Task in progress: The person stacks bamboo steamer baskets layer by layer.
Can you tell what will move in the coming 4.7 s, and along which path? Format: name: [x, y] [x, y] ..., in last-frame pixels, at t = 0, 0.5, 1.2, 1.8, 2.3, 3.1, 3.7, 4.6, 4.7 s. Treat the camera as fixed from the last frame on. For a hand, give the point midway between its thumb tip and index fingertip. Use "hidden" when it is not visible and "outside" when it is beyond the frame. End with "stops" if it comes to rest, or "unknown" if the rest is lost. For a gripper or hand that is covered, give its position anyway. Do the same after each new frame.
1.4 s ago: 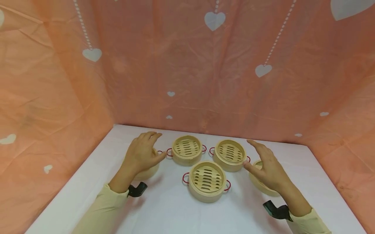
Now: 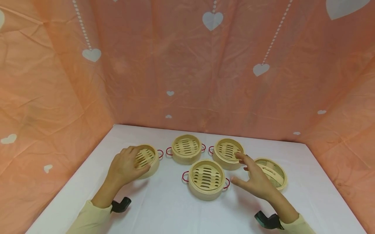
left hand: [143, 158] [142, 162] [143, 166] [143, 168] [142, 169] [144, 169] [144, 168] [144, 164] [144, 165]
right hand: [230, 166] [224, 173] [219, 179] [217, 179] stops

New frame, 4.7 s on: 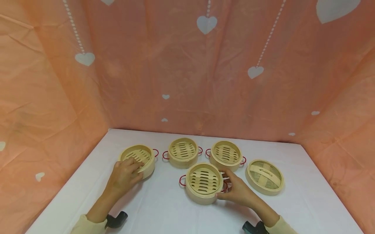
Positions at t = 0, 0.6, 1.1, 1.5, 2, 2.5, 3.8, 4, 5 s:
bamboo steamer basket with red handles: [138, 161] [142, 160] [148, 159] [155, 159] [164, 159] [175, 160] [198, 169] [200, 169] [206, 174]
left hand: [140, 170] [144, 169] [150, 169] [155, 170] [163, 172] [173, 175] [194, 183] [195, 184] [202, 187]

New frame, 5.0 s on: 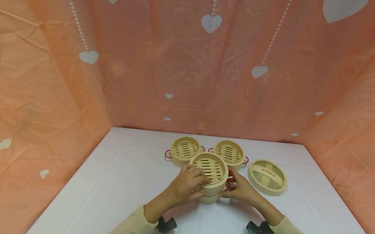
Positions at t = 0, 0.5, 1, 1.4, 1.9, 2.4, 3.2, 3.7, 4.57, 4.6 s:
left hand: [205, 186] [206, 188] [205, 189] [198, 181] [190, 170] [185, 162] [182, 158] stops

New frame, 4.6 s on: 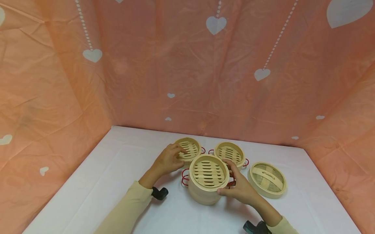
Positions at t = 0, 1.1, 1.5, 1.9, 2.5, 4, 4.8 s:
bamboo steamer basket with red handles: [187, 151] [188, 151] [188, 151] [187, 151] [186, 149] [178, 147] [177, 143]
left hand: [183, 159] [182, 161] [182, 161] [183, 161] [182, 160] [174, 157] [173, 153]

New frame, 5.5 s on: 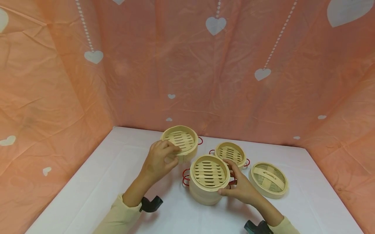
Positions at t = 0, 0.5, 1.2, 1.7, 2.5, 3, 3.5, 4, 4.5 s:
bamboo steamer basket with red handles: [180, 143] [187, 147] [200, 154] [207, 161] [210, 163] [211, 165] stops
left hand: [176, 155] [182, 160] [193, 169] [200, 175] [202, 177] [204, 178] stops

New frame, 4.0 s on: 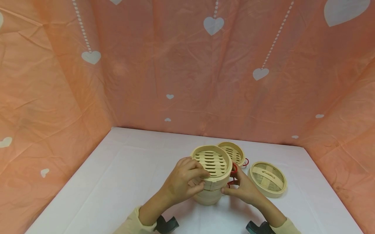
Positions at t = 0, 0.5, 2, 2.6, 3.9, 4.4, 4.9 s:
left hand: [204, 180] [204, 181] [196, 161] stops
right hand: [221, 176] [221, 175] [238, 173] [237, 168] [229, 167] stops

